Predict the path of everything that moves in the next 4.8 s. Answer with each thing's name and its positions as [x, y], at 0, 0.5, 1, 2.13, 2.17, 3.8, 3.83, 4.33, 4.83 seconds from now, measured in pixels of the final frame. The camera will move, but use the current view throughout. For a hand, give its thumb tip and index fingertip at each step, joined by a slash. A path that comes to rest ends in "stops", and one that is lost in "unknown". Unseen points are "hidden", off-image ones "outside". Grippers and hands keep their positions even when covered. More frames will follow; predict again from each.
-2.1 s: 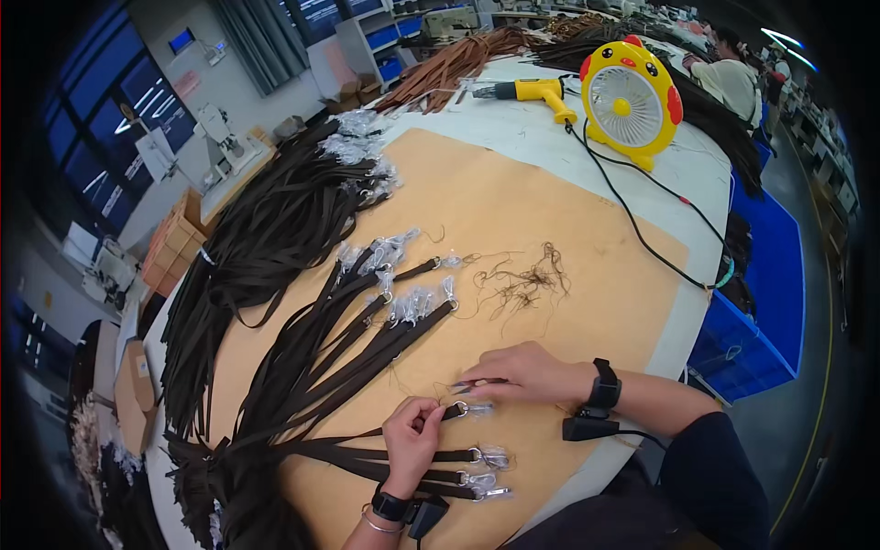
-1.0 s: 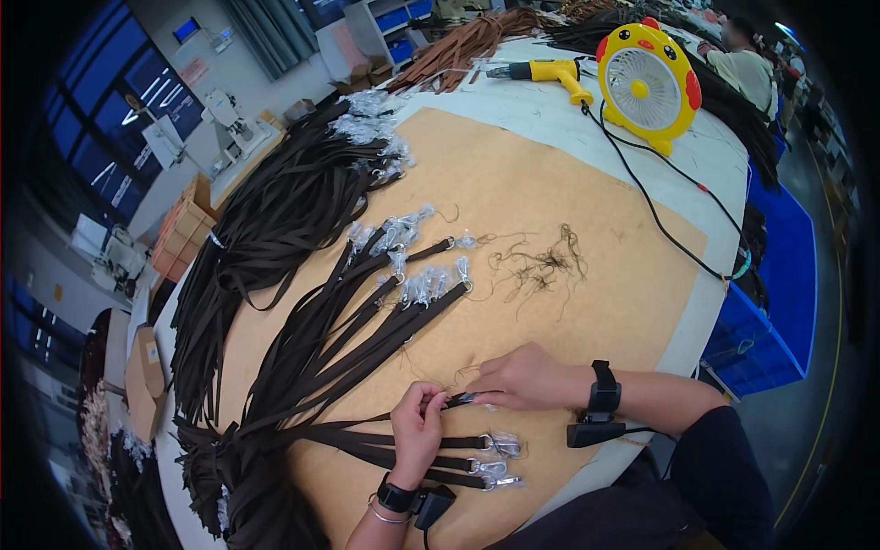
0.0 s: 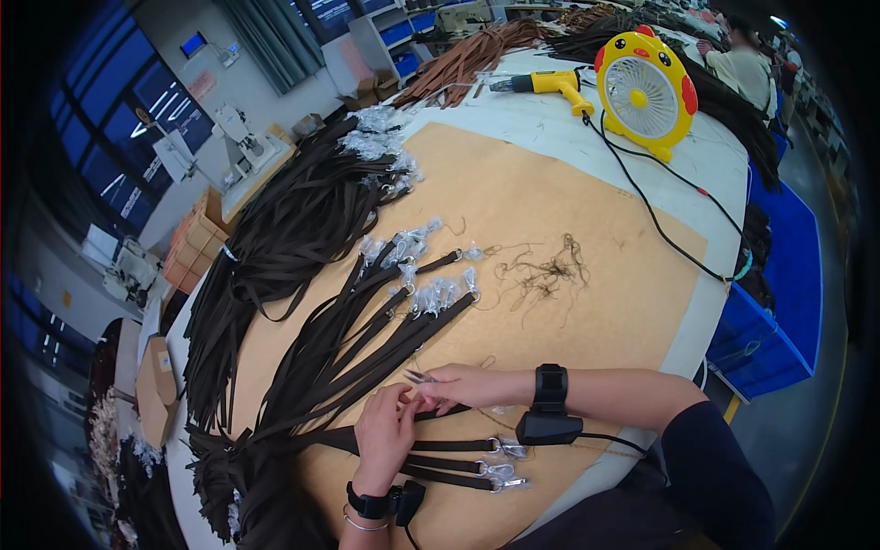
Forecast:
metal thread snips: [421, 378] [501, 288] [496, 307] [486, 319] [485, 317] [511, 355] [511, 354] [515, 359] [512, 366]
dark strap with metal clip: [419, 417] [426, 443] stops
dark strap with metal clip: hidden hidden [350, 385] [389, 422] [389, 421] [414, 411] stops
left hand: [412, 403]/[410, 391] [425, 407]/[420, 400] [412, 343]/[403, 333] [469, 379]/[443, 330] [469, 380]/[442, 331] [502, 375]/[496, 365] [501, 375]/[496, 365] [493, 367]/[488, 366] [495, 368]/[491, 368]
right hand: [423, 381]/[422, 397] [495, 297]/[487, 303] [491, 318]/[485, 336] [490, 325]/[500, 328] [487, 324]/[499, 323] [499, 368]/[503, 363] [499, 366]/[502, 362] [527, 366]/[524, 351] [524, 378]/[528, 366]

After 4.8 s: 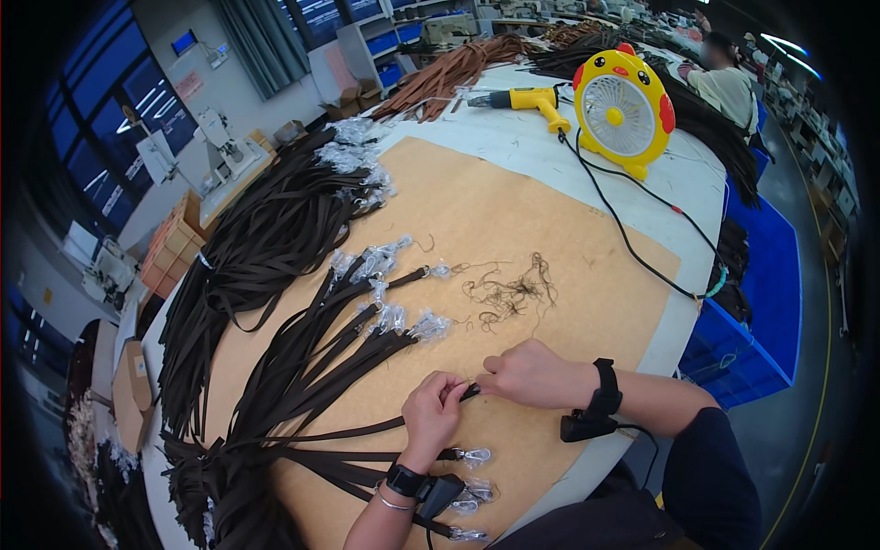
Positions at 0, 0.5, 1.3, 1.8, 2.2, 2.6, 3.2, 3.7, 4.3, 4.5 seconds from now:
metal thread snips: [477, 384] [474, 386] [492, 375] stops
dark strap with metal clip: [386, 425] [386, 424] [376, 425] [366, 426] [414, 406] [414, 406] [411, 404] [400, 410] [417, 404] [396, 412]
left hand: [462, 385]/[457, 384] [456, 382]/[456, 381] [434, 369]/[436, 357] [441, 399]/[435, 394] [401, 368]/[399, 354] [417, 397]/[413, 393] [420, 409]/[414, 399] [392, 378]/[389, 375] [410, 408]/[409, 403] [379, 383]/[378, 377]

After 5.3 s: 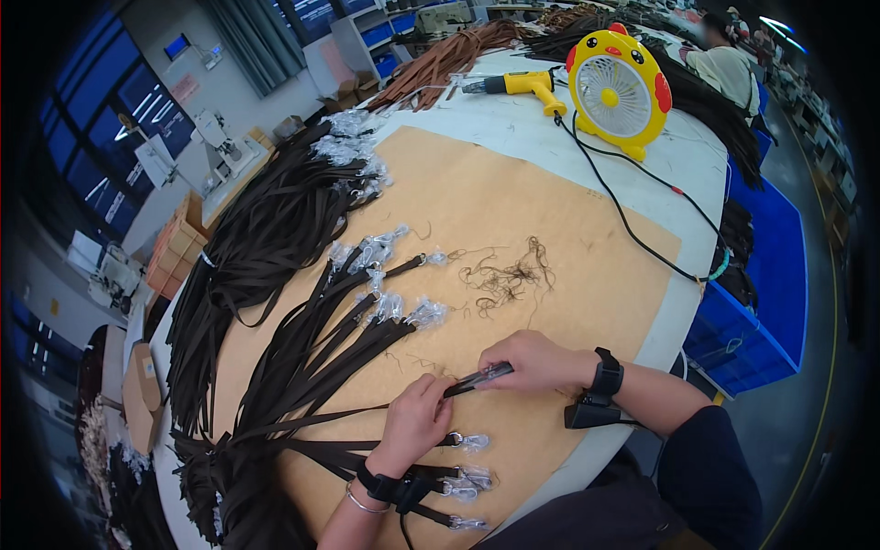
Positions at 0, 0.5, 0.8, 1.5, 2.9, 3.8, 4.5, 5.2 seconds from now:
metal thread snips: [490, 371] [475, 375] [471, 377] [479, 354] [468, 389] [456, 339] [451, 307] [456, 326]
dark strap with metal clip: [377, 408] [385, 407] [384, 406] [388, 406] [389, 406] [410, 478] stops
left hand: [449, 400]/[454, 386] [467, 395]/[462, 385] [467, 394]/[459, 385] [466, 390]/[460, 389] [456, 385]/[451, 382] [407, 388]/[409, 359] [398, 422]/[398, 404] [421, 395]/[422, 382]
right hand: [490, 389]/[489, 375] [482, 380]/[483, 377] [479, 381]/[481, 379] [475, 371]/[476, 356] [485, 397]/[486, 385] [457, 353]/[463, 362] [452, 308]/[442, 320] [456, 337]/[456, 338]

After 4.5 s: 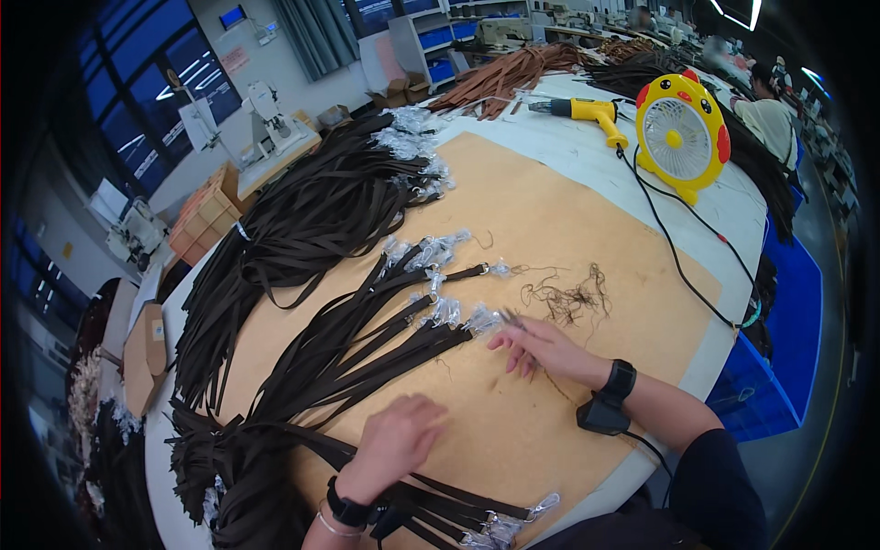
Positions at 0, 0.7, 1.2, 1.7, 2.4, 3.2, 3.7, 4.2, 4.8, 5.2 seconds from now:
metal thread snips: [512, 320] [514, 340] [506, 347] [452, 313] [453, 314] [455, 317] [446, 327] [437, 337] [463, 362] [492, 386]
dark strap with metal clip: hidden [388, 410] [391, 412] [391, 412] [391, 412] [391, 412] [391, 412] [391, 412] [391, 412] [368, 432]
bunch of dark straps with clips: [385, 367] [385, 367] [394, 389] [380, 405] [379, 404] [350, 371] [347, 370] [340, 378] [369, 356] [369, 356]
left hand: [442, 430]/[445, 412] [468, 405]/[470, 392] [460, 402]/[465, 384] [450, 399]/[451, 367] [450, 397]/[455, 368] [410, 313]/[411, 308] [399, 317]/[405, 311] [389, 310]/[394, 302] [390, 333]/[386, 302] [442, 411]/[437, 401]
right hand: [514, 321]/[498, 332] [513, 350]/[510, 351] [509, 346]/[511, 348] [446, 327]/[456, 325] [452, 320]/[461, 321] [458, 329]/[462, 320] [426, 327]/[433, 321] [439, 344]/[448, 332] [459, 375]/[461, 359] [491, 403]/[491, 385]

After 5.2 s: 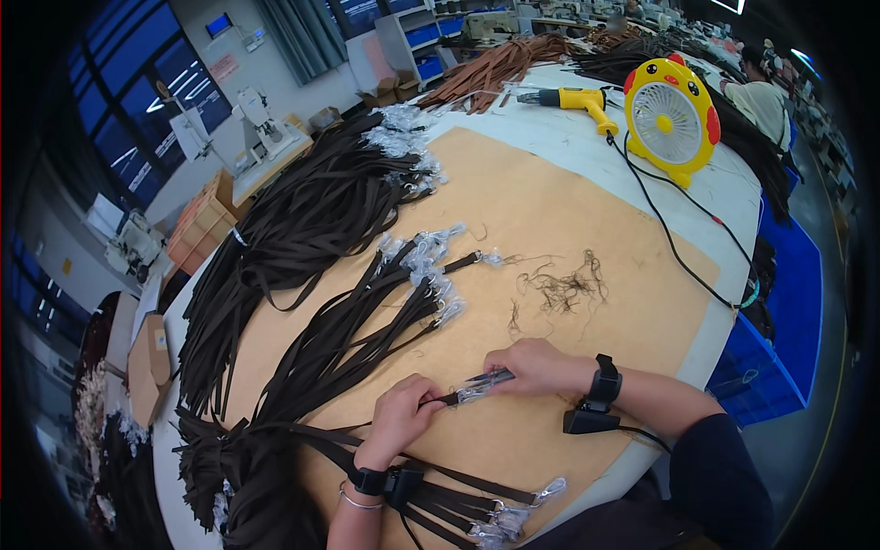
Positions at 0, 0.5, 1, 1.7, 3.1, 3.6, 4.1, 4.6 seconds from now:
metal thread snips: [491, 377] [493, 372] [501, 358] [478, 381] [494, 375] [478, 376] stops
dark strap with metal clip: [366, 425] [394, 407] [398, 405] [399, 403] [397, 408] [396, 404] [400, 401] [404, 402]
left hand: [442, 404]/[437, 394] [459, 381]/[458, 376] [468, 390]/[462, 386] [463, 386]/[457, 384] [443, 376]/[442, 377] [457, 387]/[449, 379] stops
right hand: [491, 394]/[490, 375] [495, 382]/[496, 369] [495, 370]/[496, 355] [491, 391]/[486, 379] [491, 386]/[492, 375] [488, 388]/[486, 371] [483, 391]/[482, 373] [480, 389]/[486, 374]

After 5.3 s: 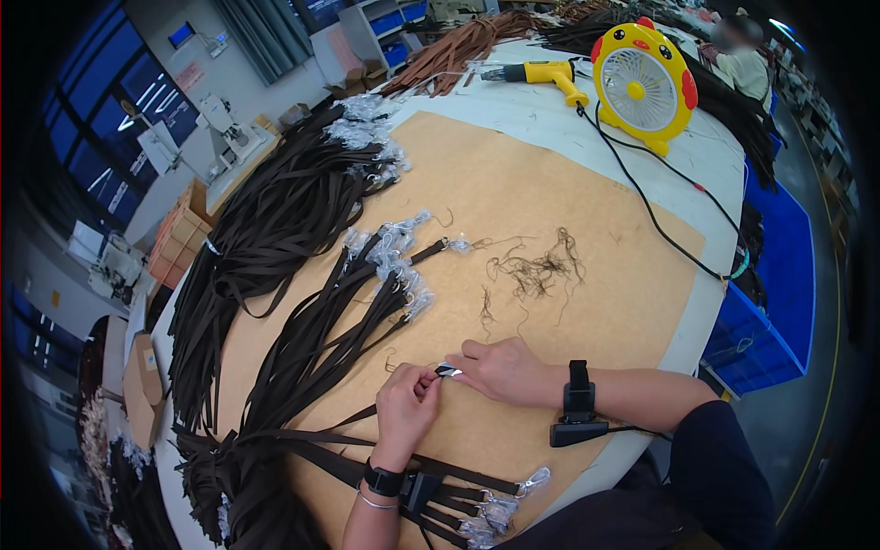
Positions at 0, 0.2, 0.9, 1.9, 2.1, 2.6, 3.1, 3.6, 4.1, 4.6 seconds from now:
metal thread snips: [448, 371] [448, 372] [451, 360] [476, 353] [472, 362] [475, 358] [474, 356] [488, 332] [480, 348] [479, 350]
left hand: [438, 381]/[433, 378] [437, 380]/[431, 379] [435, 378]/[431, 379] [446, 388]/[437, 374] [444, 385]/[437, 378] [442, 380]/[432, 365] [443, 371]/[440, 372] [424, 366]/[425, 368] [441, 361]/[443, 366] [445, 375]/[440, 368]
right hand: [458, 382]/[460, 366] [458, 382]/[461, 366] [460, 377]/[461, 365] [473, 365]/[468, 346] [475, 374]/[470, 357] [480, 368]/[475, 354] [478, 365]/[474, 352] [474, 346]/[474, 340] [475, 362]/[478, 349] [473, 362]/[478, 350]

